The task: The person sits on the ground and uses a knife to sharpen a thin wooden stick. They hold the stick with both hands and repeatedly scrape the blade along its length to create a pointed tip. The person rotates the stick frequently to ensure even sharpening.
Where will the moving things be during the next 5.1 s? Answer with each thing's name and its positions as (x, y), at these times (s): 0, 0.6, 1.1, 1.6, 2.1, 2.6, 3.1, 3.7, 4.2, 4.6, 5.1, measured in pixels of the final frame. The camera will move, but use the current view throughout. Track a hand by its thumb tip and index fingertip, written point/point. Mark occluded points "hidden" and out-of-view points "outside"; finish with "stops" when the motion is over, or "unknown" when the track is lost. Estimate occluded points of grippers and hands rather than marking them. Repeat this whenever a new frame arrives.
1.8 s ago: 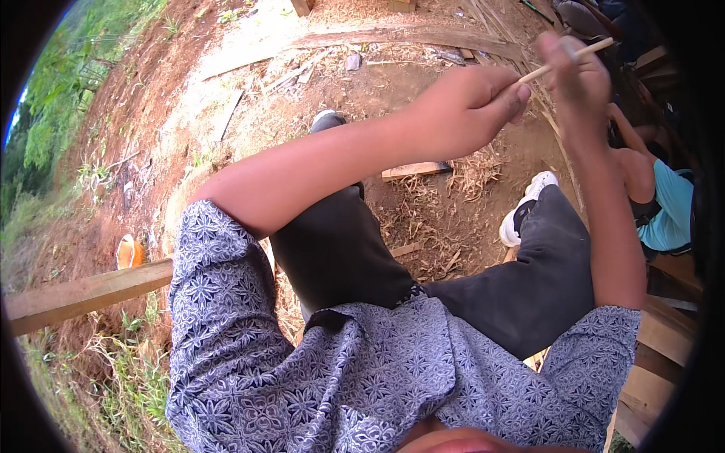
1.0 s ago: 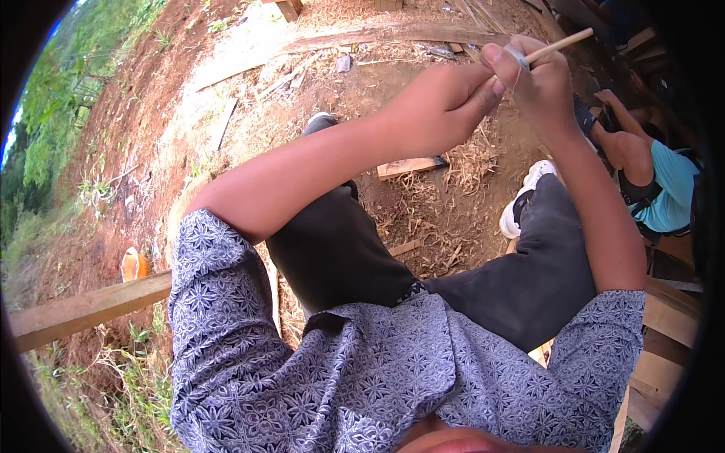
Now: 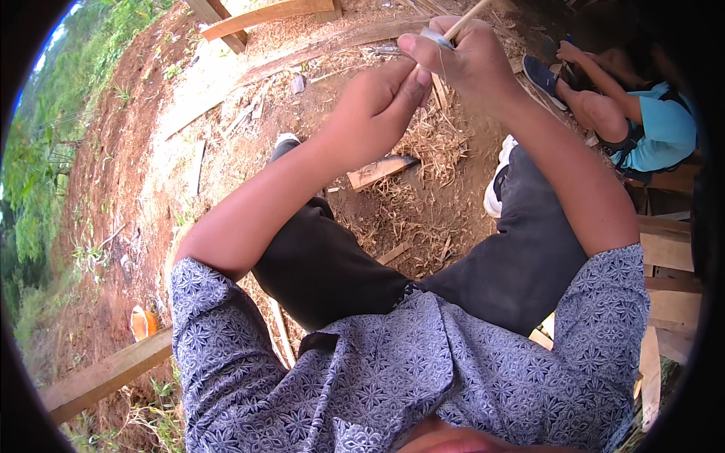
thin wooden stick: (446, 37) (422, 38) (424, 32) (436, 21) (442, 41) (444, 47) (446, 39) (437, 45) (439, 48) (438, 47) (444, 42)
small knife with brown handle: (438, 40) hidden hidden outside (428, 46) (455, 23) outside (430, 42) (442, 36) stops
left hand: (428, 74)/(418, 101) (423, 69)/(412, 101) (417, 70)/(413, 98) (418, 61)/(417, 84) (416, 82)/(420, 113) (428, 89)/(429, 108) (428, 77)/(430, 90) (427, 77)/(427, 94) (430, 78)/(428, 95) (425, 80)/(425, 97) (425, 75)/(425, 109)
right hand: (411, 13)/(450, 40) outside/(464, 6) (416, 9)/(438, 33) outside/(455, 17) (401, 46)/(420, 71) (434, 11)/(448, 41) outside/(470, 31) (406, 48)/(429, 66) (427, 15)/(469, 48) outside/(468, 20) outside/(456, 25)

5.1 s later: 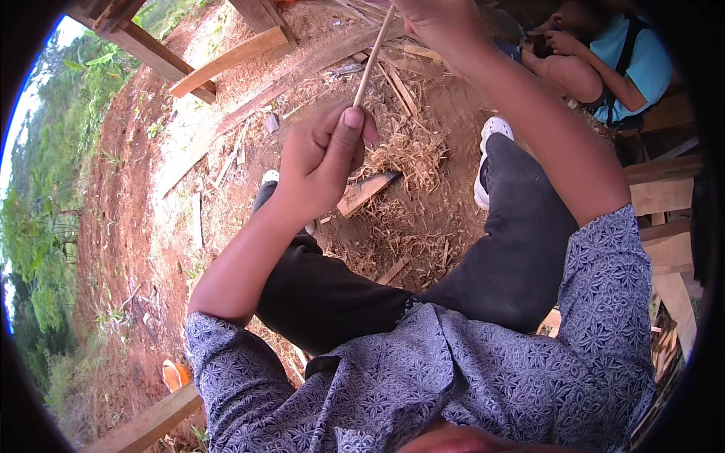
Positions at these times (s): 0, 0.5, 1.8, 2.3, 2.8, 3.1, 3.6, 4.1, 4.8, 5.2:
thin wooden stick: (369, 68) (368, 50) (383, 118) (460, 127) (467, 140) (462, 129) (457, 138) (461, 134) (458, 145) (446, 130)
small knife with brown handle: (369, 54) (368, 50) (372, 46) (447, 118) (457, 129) (459, 119) (447, 135) (450, 135) (467, 68) (449, 63)
left hand: (357, 110)/(370, 141) (353, 102)/(367, 101) (374, 150)/(392, 174) (443, 170)/(449, 199) (456, 177)/(460, 213) (450, 177)/(455, 213) (442, 174)/(448, 210) (444, 175)/(447, 208) (445, 179)/(448, 214) (439, 172)/(442, 204)
right hand: (343, 17)/(381, 43) (334, 60)/(367, 73) (349, 80)/(378, 78) (427, 83)/(454, 102) (441, 103)/(479, 122) (438, 94)/(468, 116) (427, 118)/(464, 127) (427, 123)/(474, 131) (427, 78)/(470, 99) (418, 102)/(447, 110)

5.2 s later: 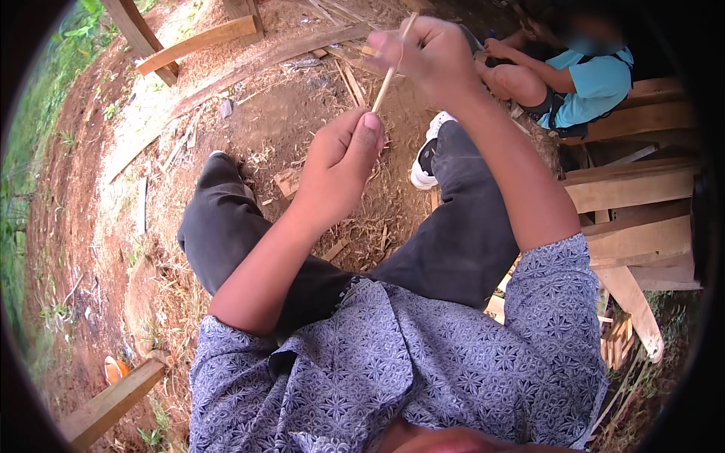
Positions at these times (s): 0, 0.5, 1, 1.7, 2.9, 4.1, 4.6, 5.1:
thin wooden stick: (385, 86) (383, 93) (382, 99) (373, 106) (373, 87) (312, 183) (306, 176) (306, 187)
small knife with brown handle: (395, 41) (388, 71) (384, 93) (378, 82) (420, 47) (440, 45) (362, 91) (327, 167)
left hand: (376, 119)/(378, 151) (381, 129)/(376, 162) (385, 136)/(376, 167) (390, 153)/(363, 174) (357, 120)/(370, 144) (302, 195)/(303, 190) (290, 188)/(292, 178) (297, 198)/(294, 203)
right hand: (365, 69)/(390, 80) (373, 55)/(396, 74) (364, 78)/(404, 96) (353, 87)/(397, 100) (427, 33)/(410, 53) (428, 54)/(430, 46) (364, 98)/(360, 85) (324, 176)/(319, 169)

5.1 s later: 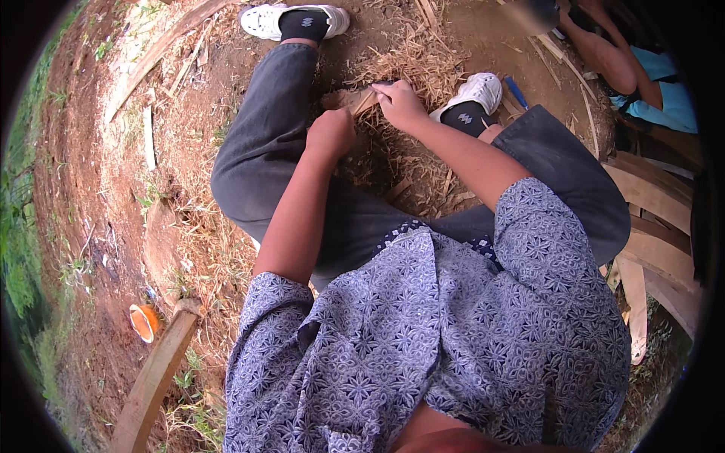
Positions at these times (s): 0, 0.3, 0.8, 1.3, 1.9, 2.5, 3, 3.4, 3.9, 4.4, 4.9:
small knife with brown handle: (383, 85) (368, 93) (363, 106) (376, 96) (379, 93) (371, 92) stops
left hand: (347, 120)/(343, 124) (349, 126)/(342, 134) (344, 134)/(343, 137) (344, 135)/(344, 137) (342, 125)/(338, 126) (351, 120)/(343, 125) (353, 120)/(344, 126) (354, 121)/(345, 125) (357, 118)/(347, 123) stops
right hand: (380, 94)/(373, 85) (368, 105)/(360, 94) (365, 119)/(353, 107) (372, 111)/(363, 100) (378, 105)/(371, 93) (379, 95)/(369, 89) (375, 92)/(372, 93) (379, 87)/(372, 87) (376, 100)/(367, 99) (379, 97)/(368, 96) (376, 91)/(371, 88)

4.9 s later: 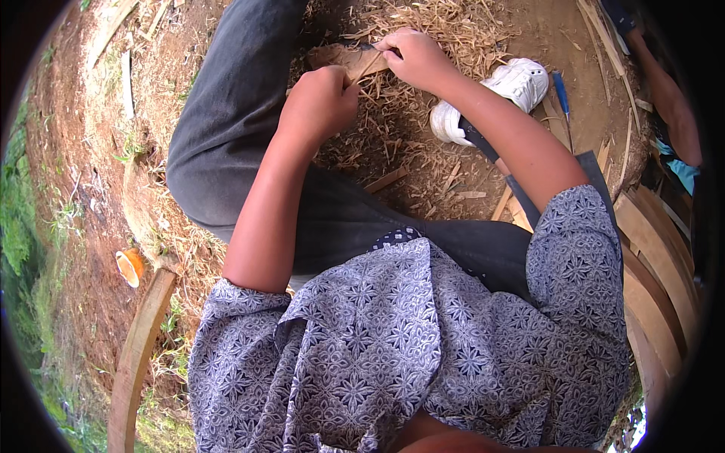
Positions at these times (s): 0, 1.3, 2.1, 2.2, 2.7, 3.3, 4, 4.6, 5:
thin wooden stick: (360, 74) (361, 75) (362, 75) (363, 75) (362, 75) (362, 76) (350, 85) (359, 82) (364, 74)
small knife with brown handle: (378, 48) (396, 90) (394, 85) (389, 56) (384, 49) (379, 49) (366, 76) (370, 68) (378, 51)
right hand: (385, 50)/(378, 44) (381, 58)/(377, 54) (384, 58)/(384, 45) (384, 57)/(380, 46) (387, 51)/(377, 45) (381, 61)/(368, 54) (372, 72)/(357, 70) (377, 62)/(363, 58) (385, 59)/(373, 55)

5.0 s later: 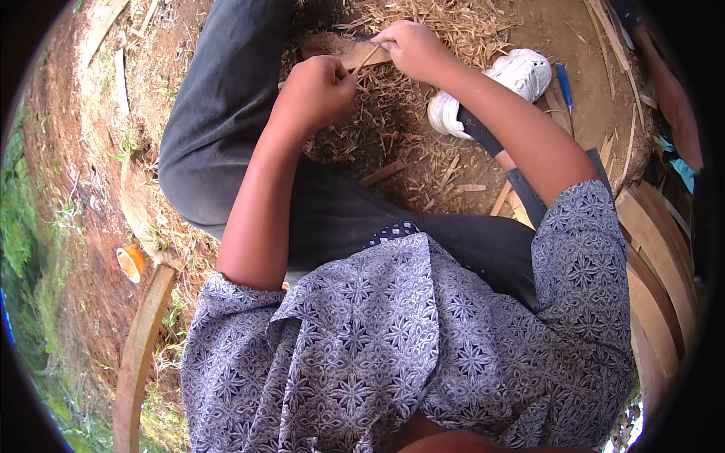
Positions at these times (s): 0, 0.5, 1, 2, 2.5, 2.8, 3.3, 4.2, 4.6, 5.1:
thin wooden stick: (361, 65) (362, 67) (352, 77) (358, 84) (354, 89) (353, 87) (344, 90) (343, 91) (338, 91) (316, 82)
small knife with brown handle: (376, 41) (371, 43) (361, 71) (377, 57) (377, 60) (396, 44) (361, 63) (344, 76) (340, 76) (355, 71)
left hand: (356, 81)/(342, 90) (354, 83)/(343, 97) (349, 83)/(342, 97) (349, 98)/(335, 104) (345, 106)/(333, 112) (343, 105)/(331, 111) (336, 104)/(325, 110) (339, 101)/(327, 109) (335, 100)/(322, 104) (314, 98)/(315, 78)
right hand: (382, 49)/(371, 45) (375, 54)/(363, 50) (368, 65)/(355, 60) (378, 67)/(367, 61) (375, 70)/(367, 67) (401, 44)/(394, 38) (369, 71)/(361, 64) (359, 79)/(349, 75) (352, 87)/(342, 80) (352, 78)/(352, 71)

